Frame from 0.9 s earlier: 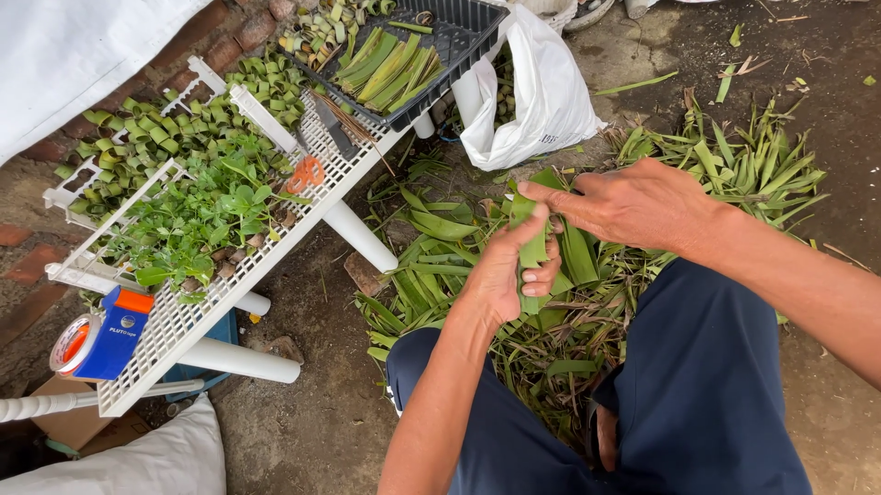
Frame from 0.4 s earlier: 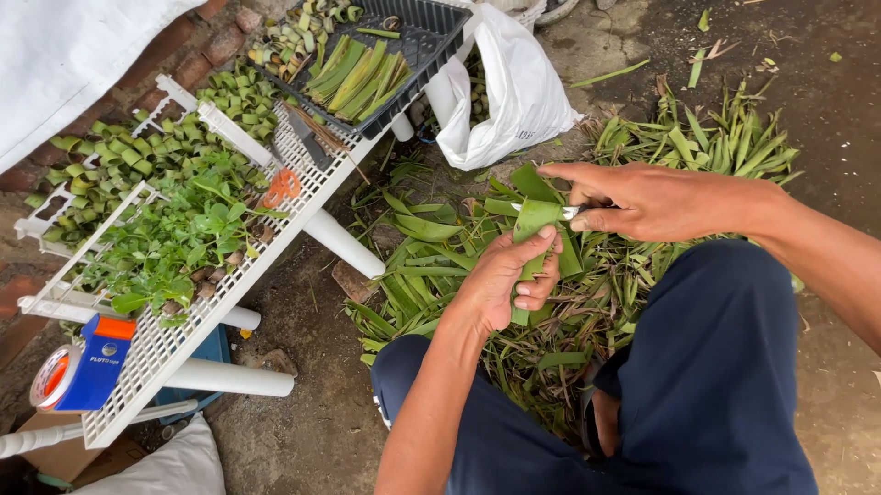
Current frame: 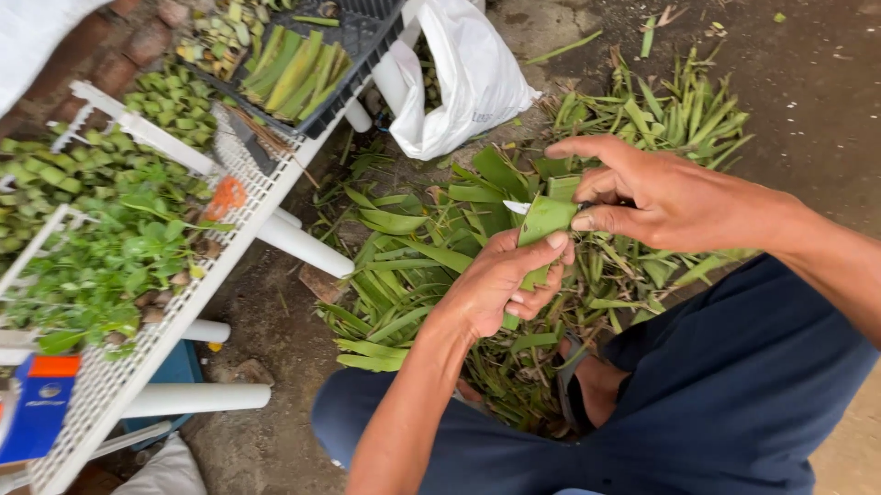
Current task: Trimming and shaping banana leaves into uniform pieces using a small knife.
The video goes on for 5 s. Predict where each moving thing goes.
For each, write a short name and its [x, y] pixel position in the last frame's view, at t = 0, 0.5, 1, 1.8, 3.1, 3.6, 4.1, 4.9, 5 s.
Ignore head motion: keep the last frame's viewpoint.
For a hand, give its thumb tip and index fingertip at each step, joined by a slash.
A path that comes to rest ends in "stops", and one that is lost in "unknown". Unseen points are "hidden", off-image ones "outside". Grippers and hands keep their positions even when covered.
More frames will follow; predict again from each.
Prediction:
small knife with dark handle: [573, 208] [620, 270] [659, 210] [563, 235] [537, 214] [742, 168] [640, 188] [539, 209] [542, 206]
bunch of green banana leaf strips: [537, 247] [581, 290] [557, 324] [463, 250] [487, 238] [410, 241] [260, 130] [277, 64] [274, 63]
left hand: [564, 238]/[565, 267] [598, 305]/[591, 329] [571, 346]/[547, 302] [431, 227]/[473, 210] [478, 220]/[493, 201] [394, 223]/[415, 220] [243, 114]/[275, 102] [315, 90]/[302, 78] [318, 93]/[304, 90]
right hand: [582, 220]/[549, 148] [641, 280]/[608, 203] [668, 232]/[659, 167] [552, 259]/[538, 259] [510, 243]/[503, 233] [635, 182]/[629, 178] [620, 152]/[618, 132] [525, 225]/[512, 204] [526, 220]/[516, 199]

